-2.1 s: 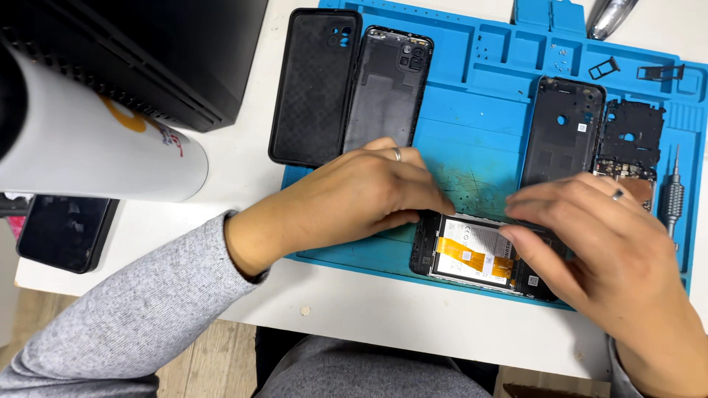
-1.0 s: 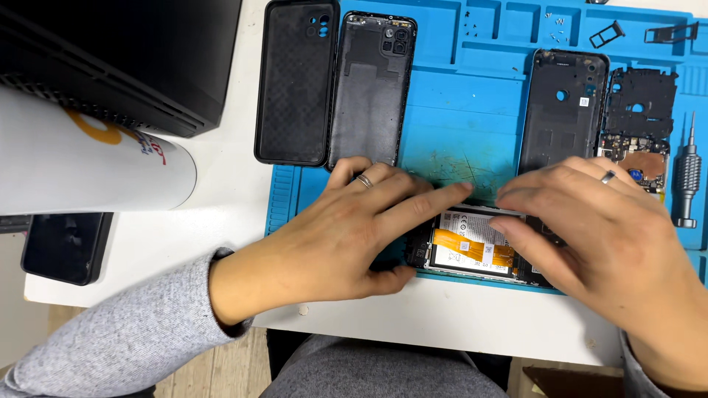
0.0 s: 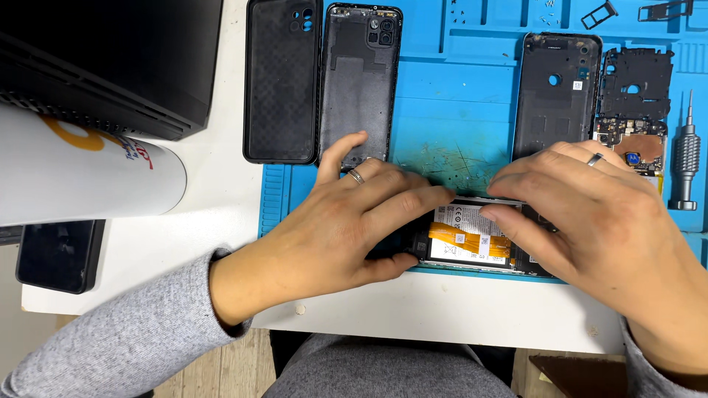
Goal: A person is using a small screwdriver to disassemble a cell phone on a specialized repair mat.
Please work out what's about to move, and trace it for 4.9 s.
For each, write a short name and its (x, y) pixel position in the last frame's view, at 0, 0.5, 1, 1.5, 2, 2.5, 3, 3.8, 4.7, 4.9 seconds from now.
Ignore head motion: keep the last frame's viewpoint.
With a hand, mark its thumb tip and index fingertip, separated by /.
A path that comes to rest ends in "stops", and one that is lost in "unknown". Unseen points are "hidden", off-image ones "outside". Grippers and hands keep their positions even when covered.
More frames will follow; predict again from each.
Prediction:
small gray metal screwdriver: (686, 154) (686, 154) (686, 154) (686, 154) (686, 154) (686, 154) (686, 154) outside outside outside
left hand: (417, 255)/(444, 196) (420, 260)/(440, 198) (394, 263)/(411, 216) (377, 229)/(384, 223) (367, 218)/(379, 219) (374, 242)/(371, 248) (372, 243)/(401, 234) (398, 216)/(419, 198) outside/(451, 4) outside/(454, 1)
right hand: (490, 211)/(500, 195) (491, 211)/(499, 195) (431, 294)/(423, 267) (429, 288)/(411, 252) (423, 291)/(408, 250) (426, 253)/(408, 216) (420, 258)/(398, 238) outside outside outside

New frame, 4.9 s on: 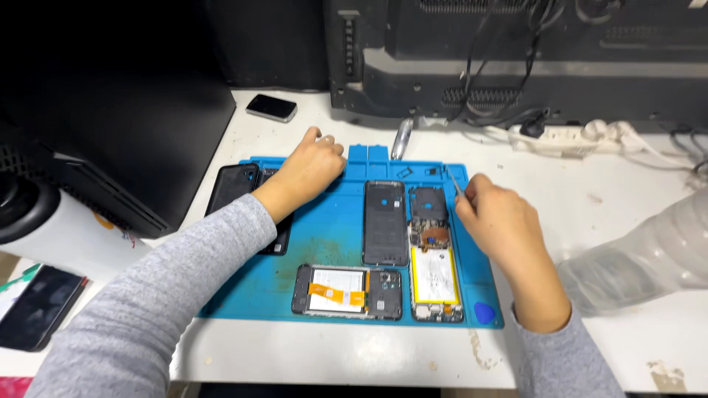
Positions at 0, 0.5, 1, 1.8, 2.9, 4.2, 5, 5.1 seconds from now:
small gray metal screwdriver: (461, 195) (458, 197) (459, 197) (462, 199) (409, 243) (411, 251) (391, 245) (384, 242)
left hand: (336, 166)/(333, 167) (323, 166)/(327, 171) (329, 159)/(330, 175) (331, 156)/(333, 174) (296, 259)/(294, 261) (291, 248)/(292, 253) (280, 258)/(275, 262) (277, 260)/(279, 260)
right hand: (461, 196)/(475, 200) (459, 202)/(469, 206) (460, 204)/(467, 204) (463, 205)/(469, 205) (406, 249)/(411, 240) (408, 257)/(412, 241) (387, 251)/(394, 234) (373, 251)/(379, 234)

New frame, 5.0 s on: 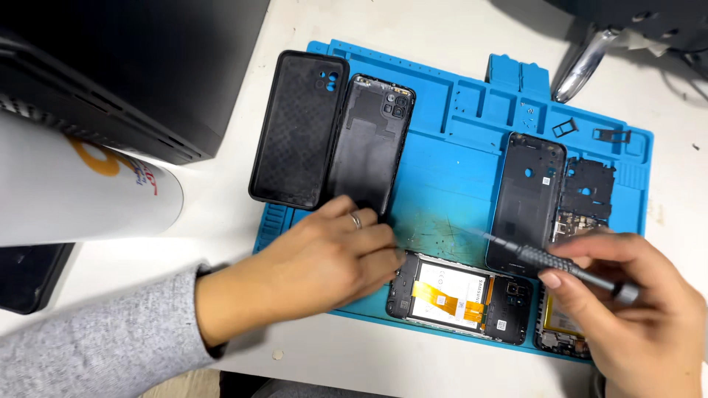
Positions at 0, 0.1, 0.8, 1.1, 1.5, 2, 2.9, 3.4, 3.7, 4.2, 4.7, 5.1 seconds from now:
small gray metal screwdriver: (550, 263) (553, 265) (481, 261) (478, 256) (474, 254) (469, 245) (453, 244) (439, 243) (460, 239) (404, 190) (473, 181) (468, 181)
left hand: (402, 263)/(389, 261) (398, 266)/(395, 259) (368, 255)/(357, 270) (365, 253)/(355, 268) (369, 250)/(356, 267) (367, 251)/(359, 265) (358, 250)/(360, 265) (359, 248)/(357, 265) (363, 252)/(360, 265) (363, 253)/(359, 266) (361, 256)/(358, 268) (353, 255)/(364, 266)
right hand: (546, 273)/(565, 252) (533, 274)/(547, 251) (473, 261)/(474, 246) (473, 258)/(475, 244) (467, 253)/(470, 242) (463, 237)/(459, 233) (459, 242)/(435, 231) (444, 242)/(423, 235) (443, 228)/(447, 218) (415, 232)/(450, 256) (528, 173)/(535, 190) (493, 178)/(483, 162)

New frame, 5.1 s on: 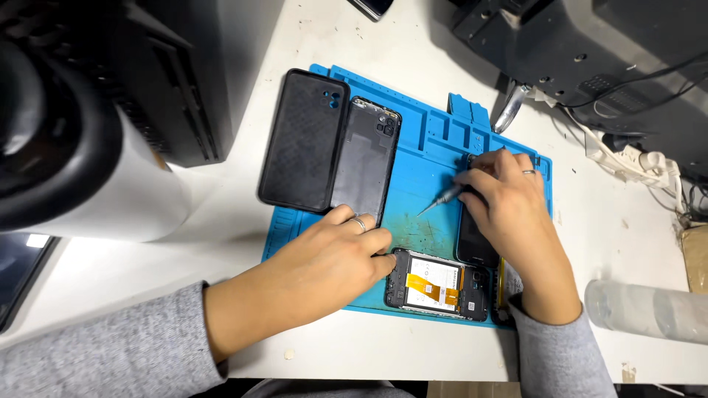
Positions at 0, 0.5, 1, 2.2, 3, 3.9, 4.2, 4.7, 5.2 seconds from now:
small gray metal screwdriver: (448, 196) (494, 214) (466, 237) (464, 249) (447, 246) (450, 235) (452, 241) (445, 251) (452, 249)
left hand: (362, 261)/(371, 270) (363, 258)/(368, 273) (371, 252)/(374, 267) (375, 250)/(375, 263) (370, 253)/(370, 269) (374, 256)/(373, 268) stops
right hand: (466, 194)/(458, 181) (506, 222)/(512, 204) (475, 238)/(476, 229) (460, 249)/(464, 235) (451, 249)/(444, 239) (442, 233)/(440, 235) (452, 238)/(456, 232) (441, 259)/(437, 242) (447, 255)/(428, 251)

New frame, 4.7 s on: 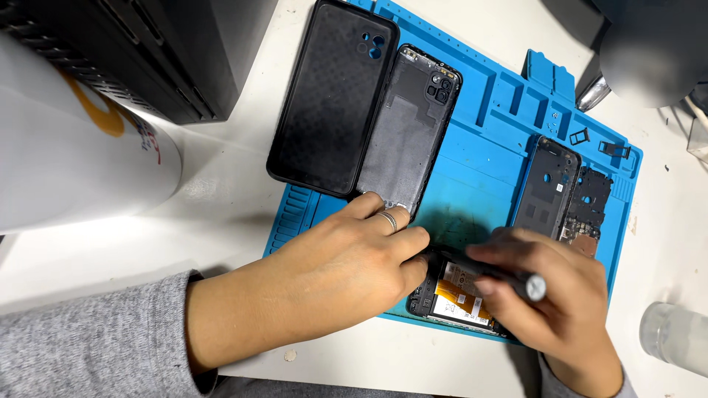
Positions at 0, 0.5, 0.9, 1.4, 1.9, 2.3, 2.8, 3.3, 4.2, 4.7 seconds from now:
small gray metal screwdriver: (487, 271) (497, 271) (498, 271) (502, 261) (503, 249) (500, 250) (496, 255) (492, 259) (503, 255) (589, 253)
left hand: (393, 259)/(385, 277) (392, 260)/(386, 276) (393, 259)/(383, 276) (387, 257)/(385, 274) (390, 255)/(388, 270) (387, 253)/(384, 271) (383, 260)/(387, 273) (389, 268)/(388, 277) (401, 269)/(399, 270) (465, 170)/(458, 165)
right hand: (478, 278)/(476, 255) (490, 279)/(462, 263) (480, 255)/(501, 278) (505, 265)/(475, 256) (475, 244)/(467, 226) (480, 247)/(488, 249) (516, 266)/(473, 245) (473, 247)/(452, 216) (517, 236)/(504, 279) (580, 241)/(576, 270)

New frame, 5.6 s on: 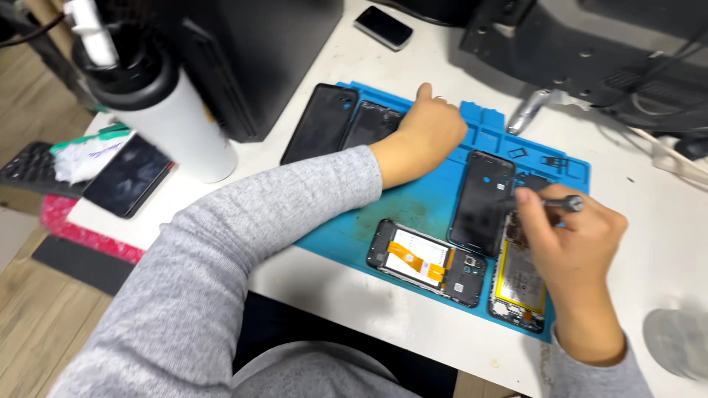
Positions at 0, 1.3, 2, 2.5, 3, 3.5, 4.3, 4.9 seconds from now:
small gray metal screwdriver: (539, 203) (514, 230) (515, 219) (519, 220) (511, 221) (507, 219) (503, 213) (503, 210)
left hand: (423, 142)/(437, 142) (372, 204)/(373, 201) (396, 180)/(387, 192) (397, 170)/(389, 180) (397, 205)/(391, 210) (399, 214)/(393, 215) (399, 219)/(395, 218) (390, 221)/(396, 219)
right hand: (527, 186)/(534, 218) (524, 222)/(531, 231) (503, 205)/(510, 229) (507, 206)/(516, 220) (501, 210)/(510, 217) (497, 207)/(508, 218) (487, 202)/(498, 218) (488, 199)/(504, 217)

